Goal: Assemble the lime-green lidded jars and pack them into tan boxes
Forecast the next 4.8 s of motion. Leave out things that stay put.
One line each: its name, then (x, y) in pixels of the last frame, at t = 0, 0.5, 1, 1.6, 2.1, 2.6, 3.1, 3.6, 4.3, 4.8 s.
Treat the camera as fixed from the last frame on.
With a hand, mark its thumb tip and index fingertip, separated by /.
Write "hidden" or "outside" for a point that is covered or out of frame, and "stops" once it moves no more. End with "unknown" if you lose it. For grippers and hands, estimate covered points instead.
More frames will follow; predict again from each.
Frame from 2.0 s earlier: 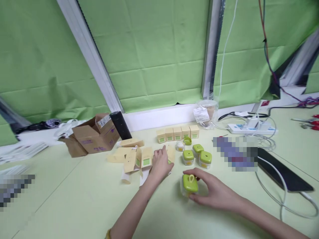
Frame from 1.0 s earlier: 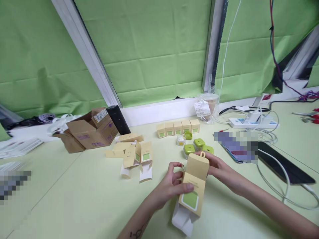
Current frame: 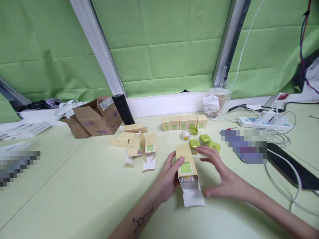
tan box with green label: (187, 168) (185, 168) (186, 168) (188, 169) (193, 170) (195, 173) (192, 169) (191, 168) (198, 176) (198, 180)
left hand: (184, 157)/(182, 151) (178, 155)/(178, 152) (181, 157)/(177, 151) (182, 160)/(175, 152) (191, 167)/(181, 152) (194, 174)/(179, 150) (190, 180)/(183, 158) (193, 180)/(192, 160) (198, 186)/(192, 167) (191, 170)/(192, 171)
right hand: (202, 194)/(196, 151) (196, 201)/(187, 189) (198, 203)/(189, 190) (201, 188)/(193, 183) (196, 186)/(202, 149) (198, 192)/(198, 151) (200, 178)/(194, 173) (200, 170)/(195, 171) (197, 161)/(198, 166) (196, 164)/(198, 169)

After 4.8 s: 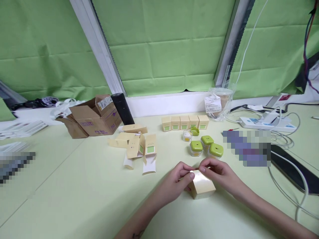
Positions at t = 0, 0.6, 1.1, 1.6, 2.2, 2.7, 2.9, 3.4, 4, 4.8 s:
tan box with green label: (201, 184) (199, 176) (153, 126) (158, 125) stops
lime-green jar lid: (196, 145) (196, 145) (196, 145) (194, 145) (198, 180) (204, 178) (206, 181) (210, 186) (199, 176) (202, 173)
clear jar base: (196, 153) (196, 153) (196, 153) (191, 151) (192, 186) (190, 184) (190, 183) (192, 182) (195, 189) (195, 189)
white egg-shaped insert: hidden hidden hidden hidden hidden (189, 183) (189, 183) (191, 182) (194, 188) hidden
left hand: (194, 174)/(194, 175) (179, 165)/(181, 164) (182, 187)/(182, 174) (182, 179)/(183, 171) (198, 199)/(192, 173) (195, 197)/(191, 178) (194, 197)/(191, 178) (201, 190)/(199, 175) (200, 178)/(196, 167) (193, 168)/(200, 173)
right hand: (200, 168)/(200, 172) (202, 181)/(192, 163) (150, 122)/(149, 117) (185, 151)/(182, 141) (196, 193)/(189, 174) (207, 188)/(194, 171) (199, 188)/(191, 175) (213, 173)/(211, 174) (210, 162)/(196, 170) (204, 171)/(207, 174)

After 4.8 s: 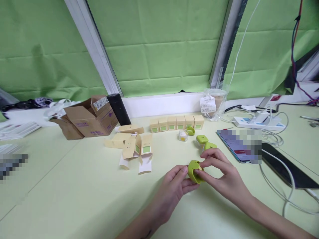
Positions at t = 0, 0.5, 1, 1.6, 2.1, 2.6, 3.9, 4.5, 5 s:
lime-green jar lid: (195, 171) (196, 171) (196, 172) (192, 166) (194, 168) (195, 170) (197, 178) (199, 181) (193, 169)
small yellow loop strap: hidden (200, 173) (197, 175) (195, 170) hidden hidden hidden (187, 177) (180, 170)
left hand: (187, 167)/(193, 171) (188, 168)/(193, 174) (190, 170)/(196, 172) (185, 166)/(190, 167) (186, 168)/(192, 169) (188, 170)/(193, 173) (189, 184)/(188, 181) (189, 184)/(189, 176) (183, 172)/(183, 179)
right hand: (198, 169)/(201, 172) (200, 172)/(203, 178) (200, 171)/(203, 178) (196, 173)/(191, 170) (198, 174)/(198, 177) (199, 170)/(198, 174) (197, 193)/(194, 162) (197, 192)/(192, 167) (197, 176)/(193, 152)

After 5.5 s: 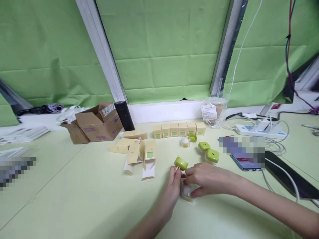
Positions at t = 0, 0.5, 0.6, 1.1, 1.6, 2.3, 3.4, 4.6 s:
lime-green jar lid: (181, 163) (176, 164) (175, 163) (173, 161) (185, 161) (192, 177) (187, 175) (188, 176)
white egg-shaped insert: (188, 190) (184, 189) (183, 188) (185, 180) (203, 157) (201, 174) (190, 180) (191, 185)
small yellow loop strap: (177, 170) (173, 171) (173, 171) (171, 169) (177, 166) hidden hidden hidden
left hand: (180, 168)/(183, 173) (176, 170)/(180, 174) (176, 170)/(179, 173) (174, 168)/(178, 171) (180, 167)/(184, 174) (199, 186)/(197, 166) (200, 184)/(197, 174) (205, 193)/(194, 178)
right hand: (193, 196)/(192, 191) (191, 192)/(185, 188) (191, 191)/(183, 186) (190, 179)/(185, 178) (205, 161)/(199, 152) (205, 183)/(200, 169) (199, 192)/(190, 180) (201, 196)/(197, 185)

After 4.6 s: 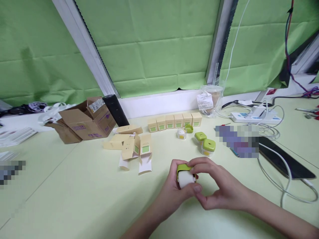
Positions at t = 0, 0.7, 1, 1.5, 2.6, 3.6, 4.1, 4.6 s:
lime-green jar lid: (183, 169) (189, 173) (185, 175) (185, 176) (188, 186) (187, 179) (189, 190) (189, 183)
white egg-shaped insert: (186, 179) (199, 184) (195, 180) (193, 180) (196, 183) (196, 186) (197, 186) (200, 179)
left hand: (201, 185)/(190, 170) (194, 182)/(188, 173) (195, 192)/(187, 174) (188, 188)/(187, 174) (187, 187)/(197, 178) (192, 195)/(196, 172) (188, 190)/(200, 190) (185, 172)/(201, 177)
right hand: (197, 188)/(192, 177) (200, 191)/(188, 176) (197, 189)/(185, 178) (195, 191)/(185, 176) (195, 197)/(187, 176) (197, 193)/(187, 183) (199, 196)/(187, 177) (201, 192)/(193, 172)

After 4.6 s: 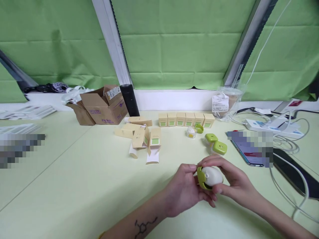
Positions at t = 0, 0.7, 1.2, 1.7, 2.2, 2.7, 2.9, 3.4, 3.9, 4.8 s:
lime-green jar lid: (201, 178) (206, 188) (202, 174) (200, 175) (201, 179) (200, 179) (201, 181) (200, 180) (201, 174) (203, 177)
white egg-shaped insert: (213, 176) (220, 187) (215, 180) (210, 183) (209, 182) (210, 183) (210, 184) (209, 183) (208, 179) (211, 182)
left hand: (199, 167)/(214, 174) (208, 178)/(215, 178) (207, 180)/(211, 163) (209, 177)/(217, 177) (199, 177)/(208, 173) (207, 178)/(212, 173) (209, 181)/(210, 176) (209, 184)/(209, 178) (217, 189)/(211, 177) (218, 191)/(215, 177)
right hand: (213, 188)/(206, 168) (219, 205)/(210, 175) (214, 188)/(212, 173) (211, 188)/(202, 178) (210, 187)/(201, 178) (214, 189)/(202, 182) (215, 192)/(202, 186) (216, 191)/(202, 185) (213, 188)/(200, 182) (214, 192)/(202, 186)

